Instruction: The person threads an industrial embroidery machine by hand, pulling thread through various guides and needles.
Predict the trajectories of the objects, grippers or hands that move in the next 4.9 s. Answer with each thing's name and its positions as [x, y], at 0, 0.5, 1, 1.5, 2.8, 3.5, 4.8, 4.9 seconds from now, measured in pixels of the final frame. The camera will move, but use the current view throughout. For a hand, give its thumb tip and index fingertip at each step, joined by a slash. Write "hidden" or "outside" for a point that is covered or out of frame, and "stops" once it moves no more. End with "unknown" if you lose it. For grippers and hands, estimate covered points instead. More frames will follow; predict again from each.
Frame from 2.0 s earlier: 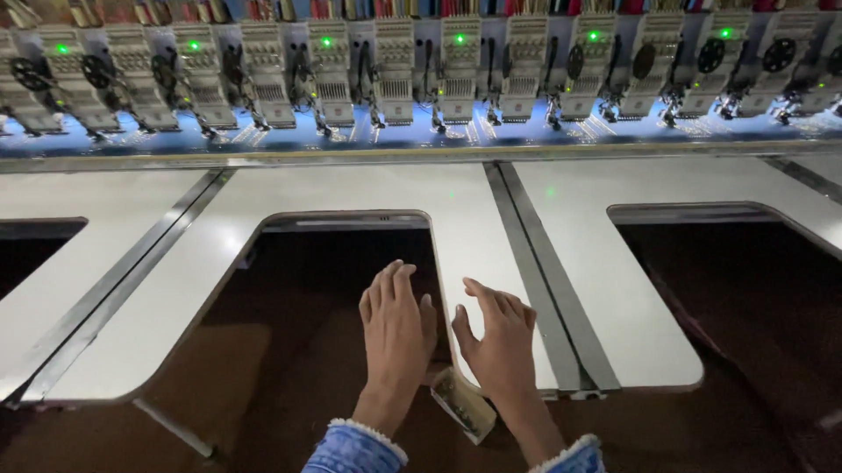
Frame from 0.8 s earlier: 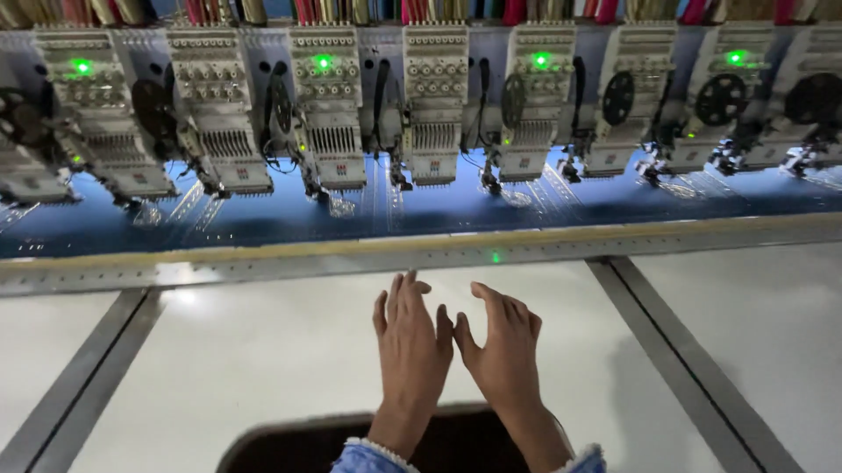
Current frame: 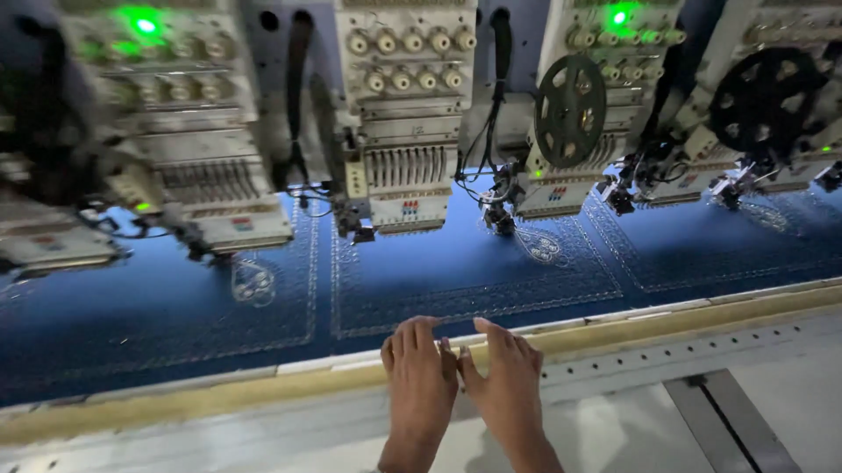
left hand: [441, 346]/[438, 325] [411, 298]/[397, 278] [377, 261]/[378, 258] [385, 256]/[387, 258] [283, 347]/[229, 338] [628, 306]/[603, 288] [725, 227]/[715, 227] [705, 234]/[696, 232]
right hand: [465, 356]/[475, 325] [422, 305]/[425, 283] [380, 246]/[387, 240] [407, 263]/[399, 267] [318, 344]/[330, 307] [660, 313]/[645, 283] [741, 224]/[727, 219] [736, 226]/[724, 229]

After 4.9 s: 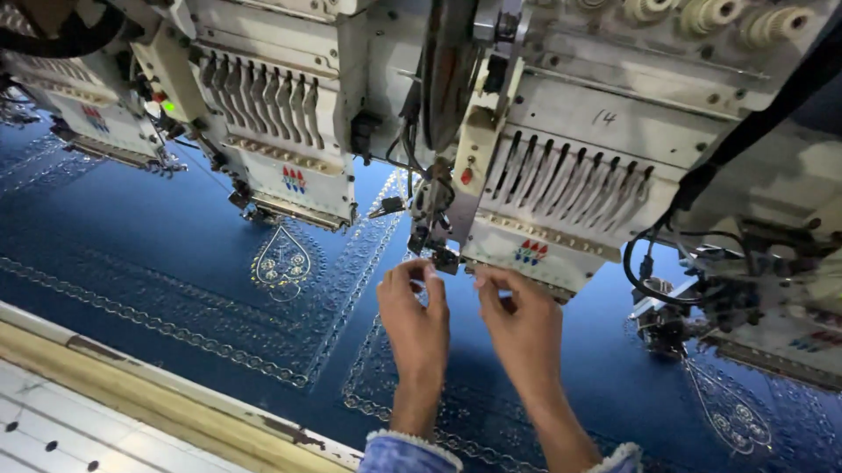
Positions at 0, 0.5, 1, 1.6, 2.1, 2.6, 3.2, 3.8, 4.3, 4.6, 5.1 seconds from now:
thin embroidery thread: [455, 271] [466, 296] [470, 296] [466, 266] [483, 278] [506, 193] [493, 220] [479, 273] [465, 284] [466, 307] [476, 197]
left hand: [428, 271]/[432, 269] [453, 289]/[455, 285] [467, 284]/[469, 270] [456, 290]/[463, 288] [483, 278]/[493, 270] [468, 258]/[475, 249] [452, 259]/[461, 267] [458, 297]/[447, 304] [444, 294]/[450, 309] [463, 278]/[484, 276] [442, 248]/[465, 255]
right hand: [480, 282]/[473, 283] [482, 314]/[472, 307] [481, 317]/[472, 309] [479, 239]/[474, 232] [501, 296]/[483, 281] [550, 143]/[546, 138] [526, 181]/[519, 179] [506, 252]/[492, 262] [492, 284]/[477, 288] [497, 393]/[455, 384] [506, 135]/[505, 147]

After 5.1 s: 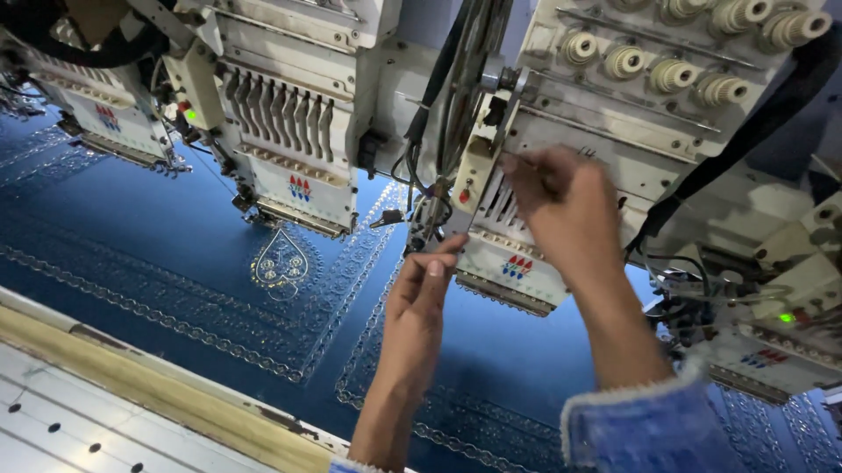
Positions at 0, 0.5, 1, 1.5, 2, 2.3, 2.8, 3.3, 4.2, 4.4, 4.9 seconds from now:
thin embroidery thread: [474, 217] [451, 273] [455, 318] [446, 300] [444, 315] [447, 300] [447, 308] [453, 310] [452, 302] stops
left hand: [441, 260]/[460, 267] [417, 268]/[427, 285] [463, 289]/[465, 313] [417, 351]/[437, 364] [432, 306]/[455, 301] [437, 326]/[446, 337] [443, 289]/[461, 290] [433, 352]/[445, 359] [446, 329]/[455, 340] [439, 333]/[450, 340] [436, 338]/[448, 347]
right hand: [503, 166]/[502, 175] [482, 274]/[471, 275] [459, 375]/[448, 390] [470, 272]/[460, 256] [450, 366]/[441, 353] [472, 280]/[464, 264] [430, 378]/[433, 381] [480, 288]/[469, 266] [471, 281]/[467, 265] [473, 260]/[467, 254] [468, 264]/[462, 260]

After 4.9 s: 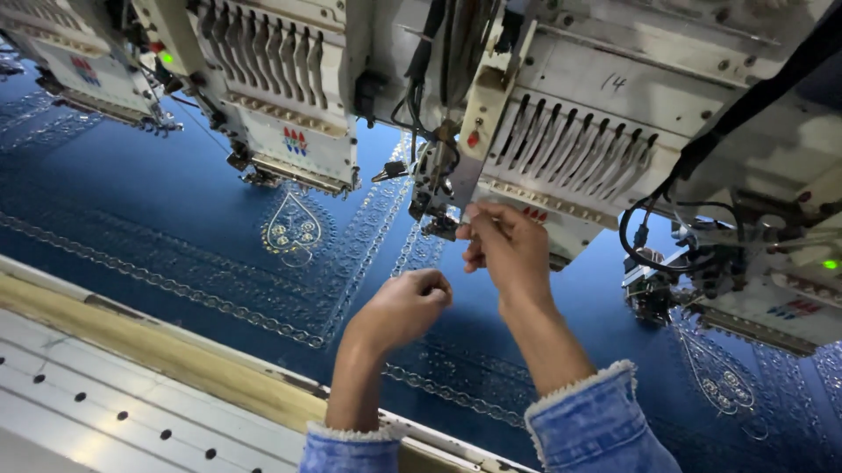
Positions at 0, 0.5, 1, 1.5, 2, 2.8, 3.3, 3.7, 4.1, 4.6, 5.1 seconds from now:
thin embroidery thread: [458, 250] [462, 245] [467, 237] [466, 231] [469, 228] [464, 214] [459, 218] [469, 231] [456, 248] [467, 260] [486, 200]
left hand: [441, 294]/[453, 303] [434, 284]/[448, 294] [429, 267]/[450, 271] [432, 269]/[450, 272] [433, 272]/[456, 274] [405, 245]/[426, 251] [410, 250]/[433, 254] [423, 283]/[447, 296] [422, 297]/[437, 301] [450, 243]/[468, 250] [452, 240]/[469, 245]
right hand: [472, 215]/[466, 211] [485, 192]/[491, 193] [490, 204]/[486, 207] [483, 203]/[485, 195] [487, 192]/[480, 203] [512, 195]/[510, 182] [502, 190]/[496, 190] [504, 199]/[489, 205] [487, 231]/[475, 224] [477, 294]/[470, 278] [530, 174]/[532, 180]

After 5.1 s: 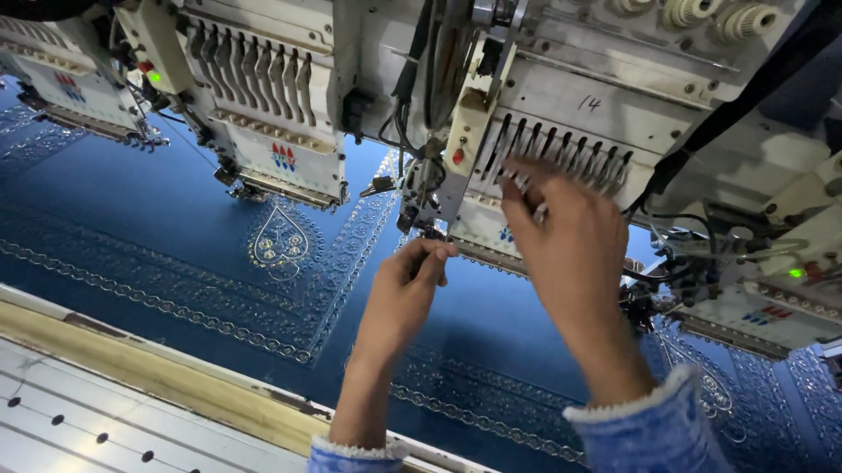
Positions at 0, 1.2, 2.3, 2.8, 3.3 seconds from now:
thin embroidery thread: [474, 217] [418, 240] [451, 259] [471, 290] [475, 265]
left hand: [441, 256]/[458, 260] [407, 250]/[397, 265] [406, 231]/[413, 243] [468, 252]/[494, 263] [471, 247]/[489, 255]
right hand: [515, 193]/[517, 198] [500, 178]/[506, 144] [498, 289]/[490, 293] [481, 328]/[472, 331] [495, 326]/[480, 318]

